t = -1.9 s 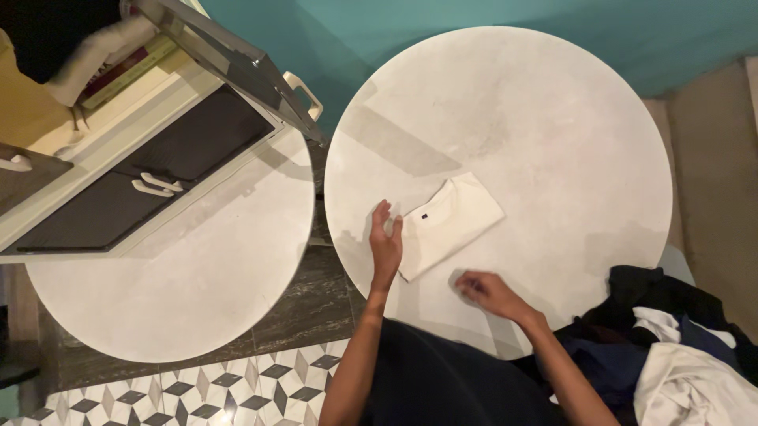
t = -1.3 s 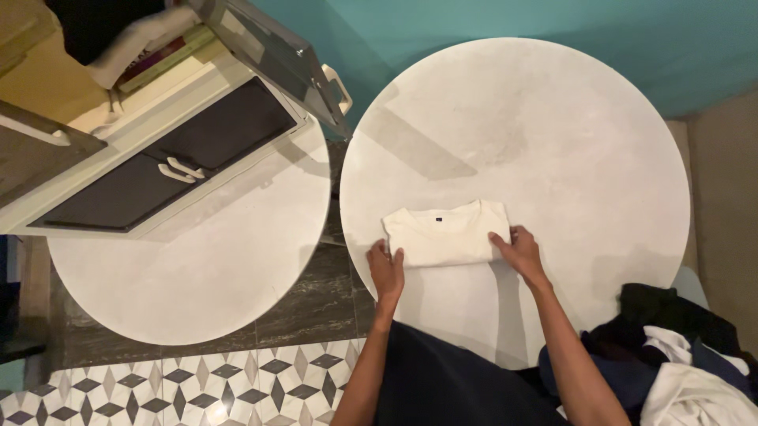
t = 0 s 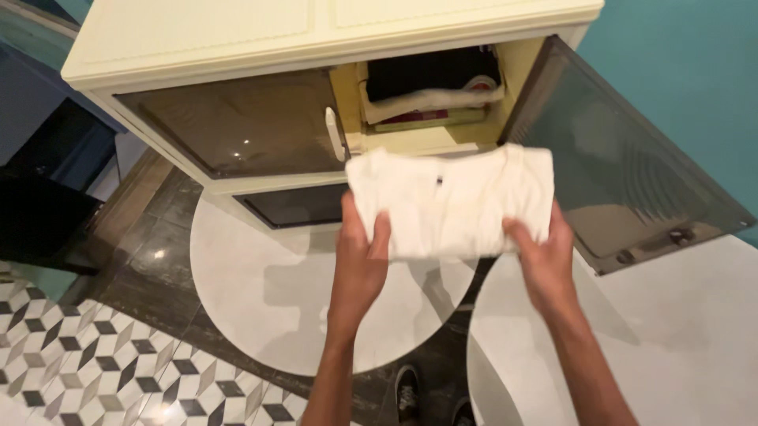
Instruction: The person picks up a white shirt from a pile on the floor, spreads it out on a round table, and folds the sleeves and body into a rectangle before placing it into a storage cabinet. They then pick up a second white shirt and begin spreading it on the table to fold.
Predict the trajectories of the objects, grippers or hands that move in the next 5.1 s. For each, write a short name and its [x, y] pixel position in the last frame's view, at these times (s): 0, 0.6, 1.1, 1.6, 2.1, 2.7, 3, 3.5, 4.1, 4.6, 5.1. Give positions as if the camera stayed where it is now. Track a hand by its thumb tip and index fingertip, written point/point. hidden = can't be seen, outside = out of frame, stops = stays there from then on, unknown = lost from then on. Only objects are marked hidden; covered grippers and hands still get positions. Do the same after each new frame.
folded cream-white T-shirt: [450, 204] [446, 60] [443, 58] hidden hidden hidden hidden [436, 38] [435, 23] [439, 2] [439, 2]
left hand: [385, 214]/[371, 190] [393, 42]/[392, 49] [381, 38]/[379, 41] [414, 37]/[410, 33] [419, 45]/[414, 38] [428, 94]/[419, 52] [426, 96]/[414, 53] [438, 61]/[411, 23] [412, 1]/outside outside [469, 175]/[466, 133]
right hand: [506, 220]/[519, 190] [485, 16]/[491, 7] [469, 23]/[476, 9] [444, 33]/[448, 17] [445, 36]/[450, 24] [464, 86]/[461, 35] [468, 79]/[459, 32] [454, 58]/[464, 11] [451, 1]/outside outside [481, 153]/[482, 126]

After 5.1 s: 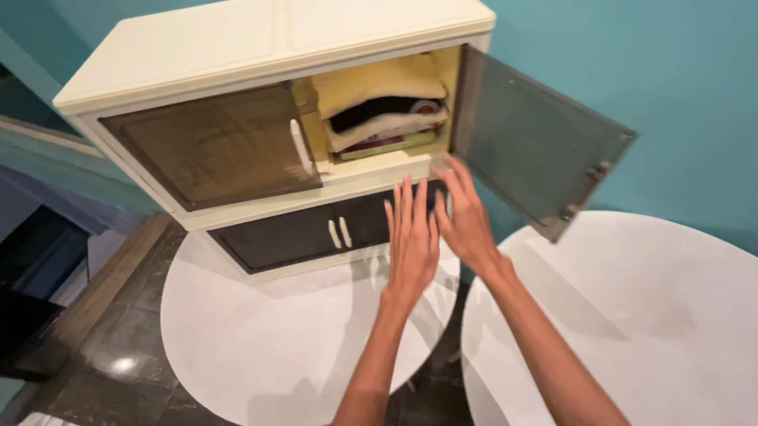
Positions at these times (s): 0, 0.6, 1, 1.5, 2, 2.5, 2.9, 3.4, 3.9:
left hand: [432, 218]/[423, 181] outside outside outside outside outside outside unknown
right hand: [440, 197]/[437, 173] outside outside outside outside outside outside unknown

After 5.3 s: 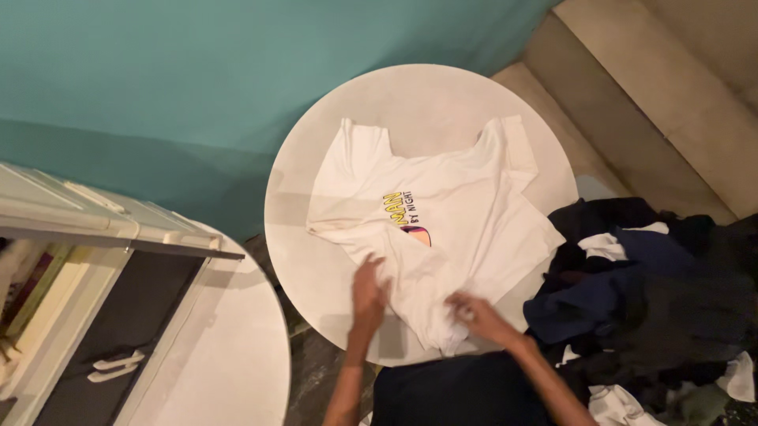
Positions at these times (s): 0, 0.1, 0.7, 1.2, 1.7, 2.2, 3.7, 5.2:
white Batman-print T-shirt: [438, 225] [438, 225] [425, 250] [423, 254] [420, 255] [418, 265] [425, 246] [425, 242]
left hand: [386, 281]/[378, 260] [407, 290]/[407, 261] [339, 348]/[335, 345] [363, 327]/[351, 314] [311, 346]/[306, 344] [266, 225]/[259, 217] [337, 338]/[337, 337] [324, 362]/[322, 354]
right hand: [454, 316]/[449, 305] [480, 286]/[473, 272] [500, 308]/[499, 300] [521, 294]/[543, 275] [536, 306]/[548, 290] [494, 372]/[492, 348] [538, 335]/[531, 338] [546, 341]/[536, 336]

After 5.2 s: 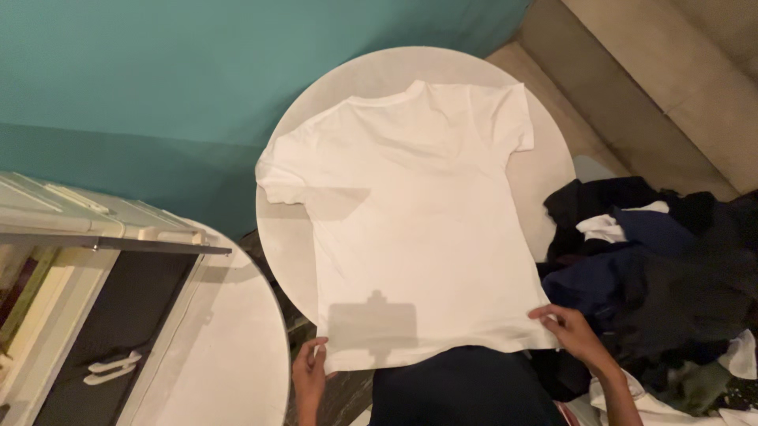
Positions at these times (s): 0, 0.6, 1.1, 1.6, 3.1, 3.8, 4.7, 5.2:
white Batman-print T-shirt: [420, 225] [412, 193] [406, 188] [406, 206] [412, 207] [420, 196] [416, 175] [414, 171]
left hand: [322, 348]/[320, 340] [293, 236]/[287, 223] [320, 271]/[309, 266] [311, 297]/[305, 294] [295, 220]/[280, 204] [335, 175]/[316, 158] [377, 139]/[358, 114] [375, 133]/[359, 107]
right hand: [543, 319]/[533, 315] [551, 202]/[547, 190] [513, 245]/[521, 241] [521, 260]/[525, 260] [525, 179]/[522, 160] [497, 147]/[504, 126] [428, 126]/[428, 99] [430, 121]/[433, 93]

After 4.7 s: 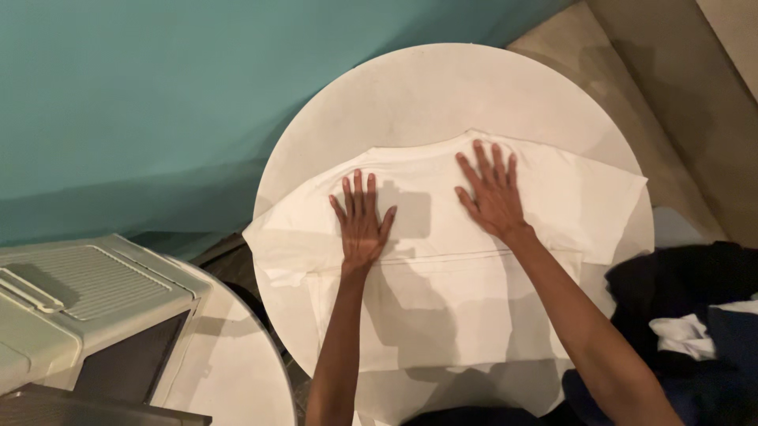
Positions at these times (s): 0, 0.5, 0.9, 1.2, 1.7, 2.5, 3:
white Batman-print T-shirt: [441, 254] [438, 249] [438, 245] [445, 243] [440, 251] [438, 265] [433, 271]
left hand: [393, 206]/[370, 175] [391, 196]/[371, 165] [377, 205]/[362, 179] [359, 222]/[340, 196] [402, 306]/[389, 279] [327, 364]/[310, 355] [320, 364]/[307, 361]
right hand: [460, 189]/[462, 154] [463, 182]/[468, 146] [487, 176]/[493, 143] [552, 187]/[567, 159] [493, 303]/[492, 276] [574, 343]/[592, 330] [563, 352]/[574, 347]

